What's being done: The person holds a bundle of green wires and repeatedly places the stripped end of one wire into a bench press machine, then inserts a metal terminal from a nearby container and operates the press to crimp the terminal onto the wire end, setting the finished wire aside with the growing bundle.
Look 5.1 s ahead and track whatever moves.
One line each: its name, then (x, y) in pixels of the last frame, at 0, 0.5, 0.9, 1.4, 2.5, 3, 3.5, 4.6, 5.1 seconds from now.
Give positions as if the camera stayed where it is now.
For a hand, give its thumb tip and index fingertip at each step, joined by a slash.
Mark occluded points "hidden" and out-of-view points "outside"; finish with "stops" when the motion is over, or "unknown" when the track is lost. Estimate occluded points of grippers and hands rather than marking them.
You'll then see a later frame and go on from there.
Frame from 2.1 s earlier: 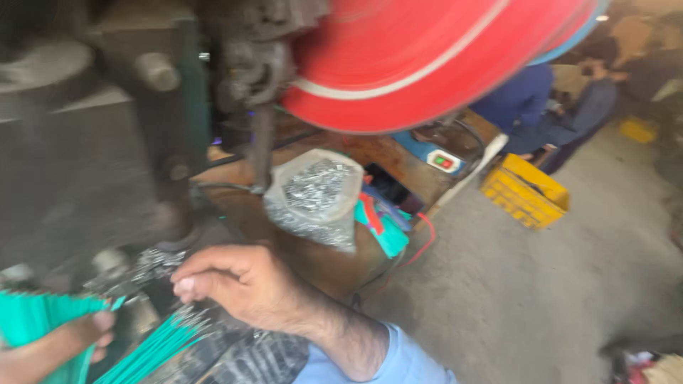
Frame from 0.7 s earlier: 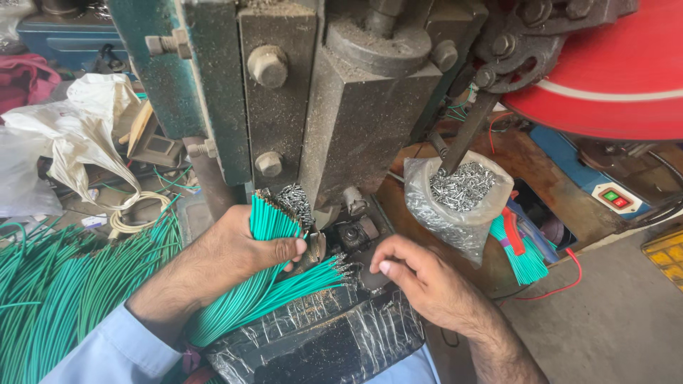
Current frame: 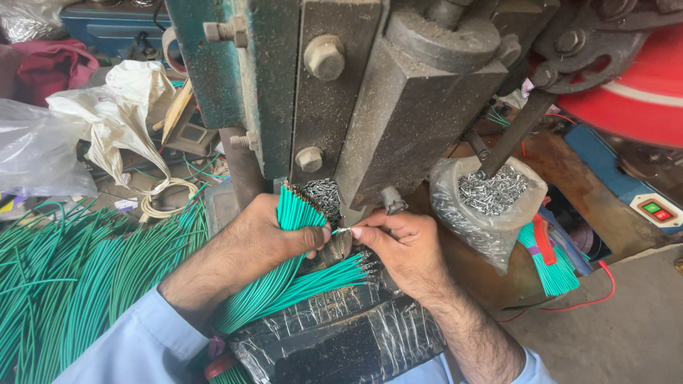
small metal terminal: hidden hidden hidden hidden hidden (388, 246) (347, 229) hidden hidden
right hand: (359, 232)/(354, 228) (355, 233)/(352, 229) (360, 240)/(355, 233) (393, 256)/(389, 251) (387, 268)/(381, 265) (398, 245)/(390, 239) (358, 233)/(353, 229) (504, 185)/(501, 177) (413, 287)/(408, 282)

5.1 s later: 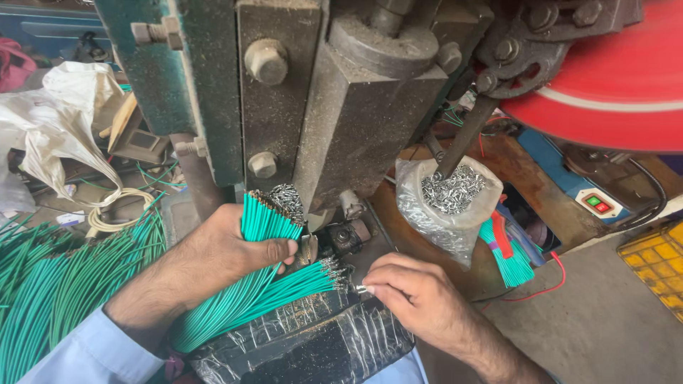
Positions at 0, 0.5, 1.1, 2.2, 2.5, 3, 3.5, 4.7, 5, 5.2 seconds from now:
small metal terminal: (361, 288) (332, 229) (320, 236) hidden hidden hidden hidden hidden hidden hidden
right hand: (382, 288)/(377, 283) (354, 236)/(346, 230) (330, 236)/(326, 236) (335, 233)/(329, 227) (329, 237)/(325, 237) (367, 283)/(360, 275) (374, 265)/(360, 256) (349, 259)/(339, 251) (368, 292)/(368, 280) (367, 293)/(375, 286)

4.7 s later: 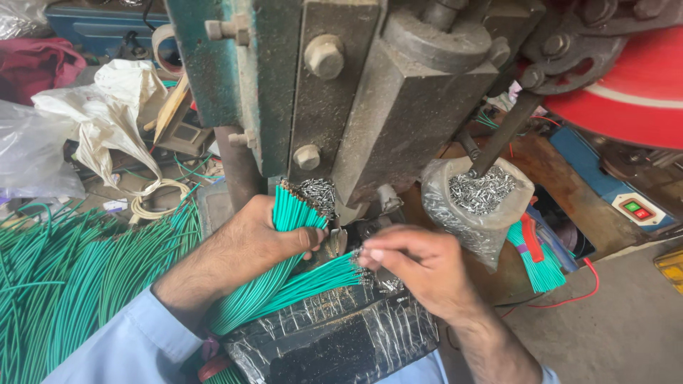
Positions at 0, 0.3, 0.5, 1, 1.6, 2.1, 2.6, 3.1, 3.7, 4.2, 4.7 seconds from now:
small metal terminal: hidden (385, 282) (383, 283) (367, 228) (341, 229) (340, 229) hidden hidden hidden hidden hidden
small metal terminal: hidden hidden hidden hidden hidden hidden (392, 281) (360, 226) (342, 229) hidden hidden
left hand: (317, 239)/(318, 245) (324, 243)/(326, 249) (326, 244)/(328, 249) (320, 241)/(318, 251) (320, 236)/(317, 243) (317, 235)/(312, 246) (320, 238)/(316, 248) (320, 241)/(319, 247) (321, 237)/(317, 246) (325, 244)/(319, 252) (330, 246)/(332, 248)
right hand: (375, 255)/(365, 247) (392, 289)/(392, 277) (391, 290)/(399, 283) (384, 235)/(374, 225) (354, 232)/(353, 230) (365, 225)/(360, 214) (403, 281)/(403, 274) (373, 234)/(367, 226) (353, 231)/(350, 230) (387, 257)/(380, 249) (400, 275)/(402, 270)

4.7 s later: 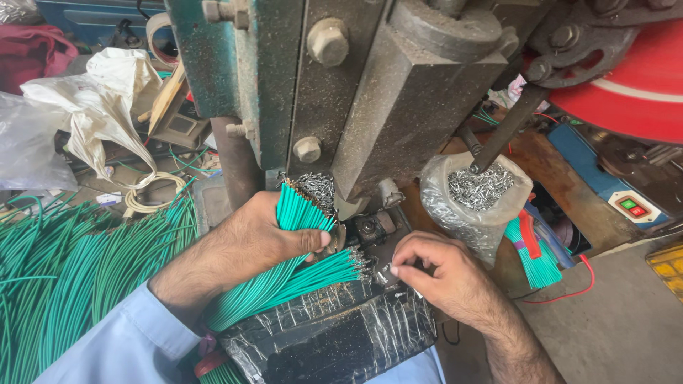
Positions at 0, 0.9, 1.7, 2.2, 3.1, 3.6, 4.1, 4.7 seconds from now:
small metal terminal: (388, 268) (347, 222) (342, 223) (343, 233) hidden hidden hidden hidden
small metal terminal: hidden hidden hidden hidden hidden hidden (379, 277) (343, 223)
left hand: (328, 241)/(331, 243) (321, 235)/(322, 239) (317, 234)/(317, 241) (324, 245)/(325, 247) (316, 235)/(318, 240) (315, 235)/(313, 244) (322, 239)/(322, 243) (317, 235)/(316, 239)
right hand: (398, 270)/(400, 265) (359, 227)/(355, 222) (353, 227)/(350, 223) (366, 240)/(358, 231) (359, 225)/(353, 220) (353, 226)/(348, 224) (384, 275)/(389, 270) (355, 225)/(349, 222)

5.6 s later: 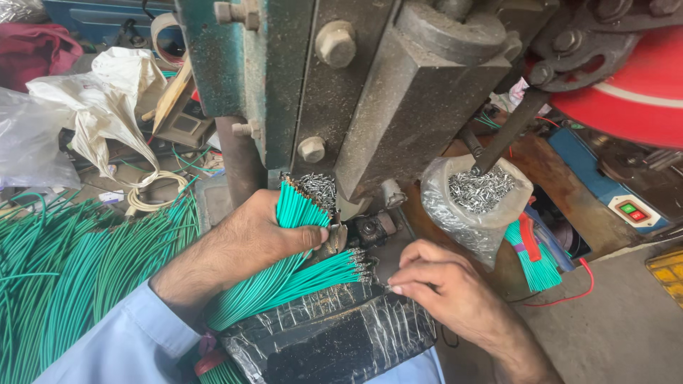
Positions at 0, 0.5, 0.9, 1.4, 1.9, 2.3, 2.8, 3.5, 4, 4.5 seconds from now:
small metal terminal: (388, 287) (390, 244) (347, 223) (349, 223) hidden hidden hidden hidden hidden hidden
small metal terminal: hidden hidden hidden hidden hidden hidden (356, 222) (338, 224) hidden hidden
small metal terminal: hidden hidden hidden hidden hidden hidden hidden hidden (413, 295) (349, 225)
right hand: (399, 290)/(395, 280) (397, 243)/(390, 237) (358, 224)/(353, 223) (361, 221)/(353, 213) (350, 227)/(350, 230) (383, 257)/(375, 248) (371, 231)/(362, 221) (353, 231)/(348, 225) (415, 293)/(417, 288) (368, 229)/(361, 220)

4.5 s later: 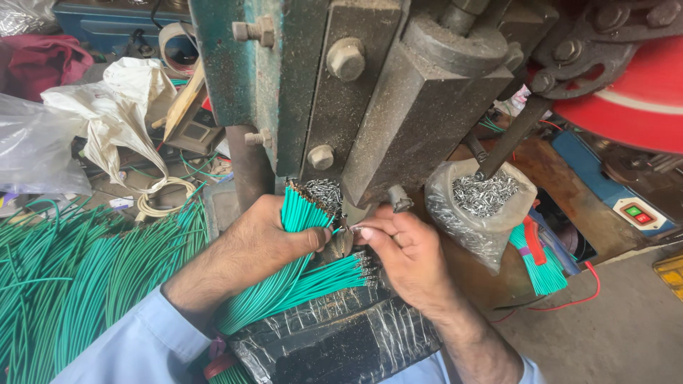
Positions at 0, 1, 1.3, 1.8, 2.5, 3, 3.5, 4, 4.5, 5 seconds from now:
small metal terminal: hidden hidden hidden hidden (411, 252) (356, 226) (352, 232) hidden hidden hidden
small metal terminal: hidden hidden hidden hidden hidden hidden hidden hidden (395, 246) (352, 227)
right hand: (373, 233)/(366, 224) (453, 206)/(448, 197) (480, 195)/(476, 186) (446, 236)/(440, 231) (420, 254)/(408, 250) (367, 229)/(364, 225) (360, 231)/(355, 229) (417, 269)/(407, 257) (407, 252)/(399, 244) (364, 229)/(358, 223)

